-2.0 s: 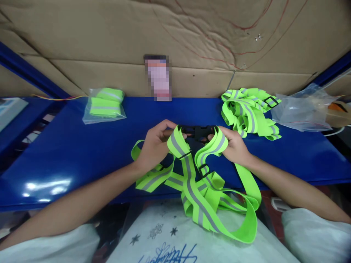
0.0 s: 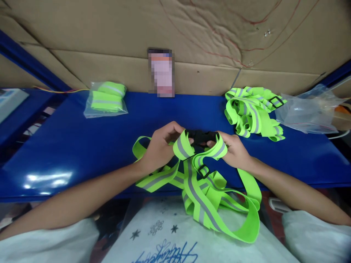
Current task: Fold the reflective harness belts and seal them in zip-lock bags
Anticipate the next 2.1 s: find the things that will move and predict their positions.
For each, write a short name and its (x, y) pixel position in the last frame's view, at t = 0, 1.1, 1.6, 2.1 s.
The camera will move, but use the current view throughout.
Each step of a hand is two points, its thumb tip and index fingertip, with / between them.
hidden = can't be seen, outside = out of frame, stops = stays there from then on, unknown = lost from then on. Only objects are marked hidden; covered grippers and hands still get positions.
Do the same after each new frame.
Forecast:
neon green reflective harness belt: (199, 184) (206, 171) hidden hidden
left hand: (195, 145)/(185, 139) (216, 111)/(204, 71) unknown
right hand: (206, 148)/(211, 147) (215, 100)/(200, 67) unknown

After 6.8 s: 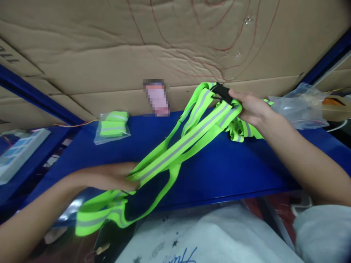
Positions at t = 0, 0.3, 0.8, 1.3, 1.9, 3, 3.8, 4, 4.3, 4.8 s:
neon green reflective harness belt: (165, 157) (177, 152) (173, 155) (159, 171) (153, 175) (161, 178) (166, 175) (166, 177) (172, 173) (172, 174)
left hand: (142, 186)/(150, 182) (154, 163)/(150, 139) (136, 180)/(152, 167) (191, 161)/(184, 134) (188, 163)/(185, 141) (192, 160)/(193, 142) (198, 158)/(195, 146) (199, 155)/(196, 144) (210, 147)/(205, 135) (210, 147)/(208, 129)
right hand: (227, 93)/(221, 95) (217, 104)/(218, 105) (215, 114)/(218, 115) (208, 125)/(209, 127) (199, 134)/(202, 123) (212, 123)/(209, 127) (213, 117)/(210, 119) (214, 116)/(210, 119) (217, 117)/(214, 120) (213, 118)/(214, 116)

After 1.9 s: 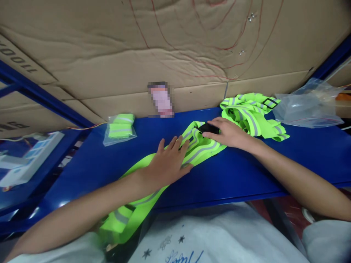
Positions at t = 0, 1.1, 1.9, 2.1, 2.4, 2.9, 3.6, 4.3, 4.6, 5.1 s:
neon green reflective harness belt: (159, 175) (166, 178) (171, 176) (171, 177) (177, 174) (177, 174) (178, 174) (178, 176) (181, 170) (183, 171)
left hand: (193, 164)/(189, 141) (196, 160)/(197, 142) (202, 159)/(200, 146) (204, 156)/(201, 145) (214, 147)/(209, 136) (215, 147)/(213, 129) (214, 147)/(209, 131) (212, 149)/(205, 136) (208, 118)/(201, 100) (198, 114)/(203, 100)
right hand: (203, 134)/(206, 123) (216, 123)/(214, 127) (218, 116)/(214, 119) (218, 116)/(215, 118) (221, 117)/(218, 119) (218, 118)/(218, 116) (216, 119)/(214, 114) (217, 122)/(215, 116) (217, 119)/(217, 103) (216, 116)/(211, 108)

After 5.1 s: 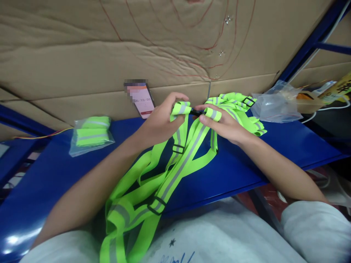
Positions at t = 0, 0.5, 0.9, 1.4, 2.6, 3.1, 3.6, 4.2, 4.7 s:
neon green reflective harness belt: (170, 175) (171, 175) (171, 175) (169, 179) (180, 164) (180, 164) (180, 164) (181, 170) (181, 170)
left hand: (182, 114)/(186, 100) (186, 149)/(192, 98) (187, 130)/(178, 128) (178, 137)/(168, 138) (153, 124)/(146, 123) (150, 110)/(145, 111) (163, 111)/(160, 110) (189, 134)/(192, 125) (190, 134)/(190, 126)
right hand: (201, 116)/(195, 108) (203, 128)/(198, 114) (200, 134)/(194, 116) (211, 147)/(211, 142) (221, 128)/(228, 127) (220, 120)/(225, 122) (213, 123)/(208, 120) (199, 132)/(201, 135) (203, 136)/(206, 138)

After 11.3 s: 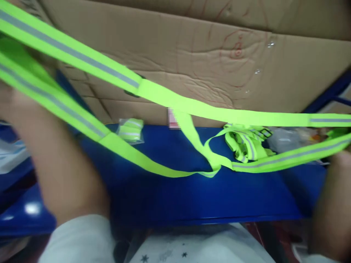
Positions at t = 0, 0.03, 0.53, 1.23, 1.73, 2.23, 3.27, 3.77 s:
neon green reflective harness belt: hidden hidden hidden (208, 146) (203, 143) (208, 142) (215, 135) (223, 115)

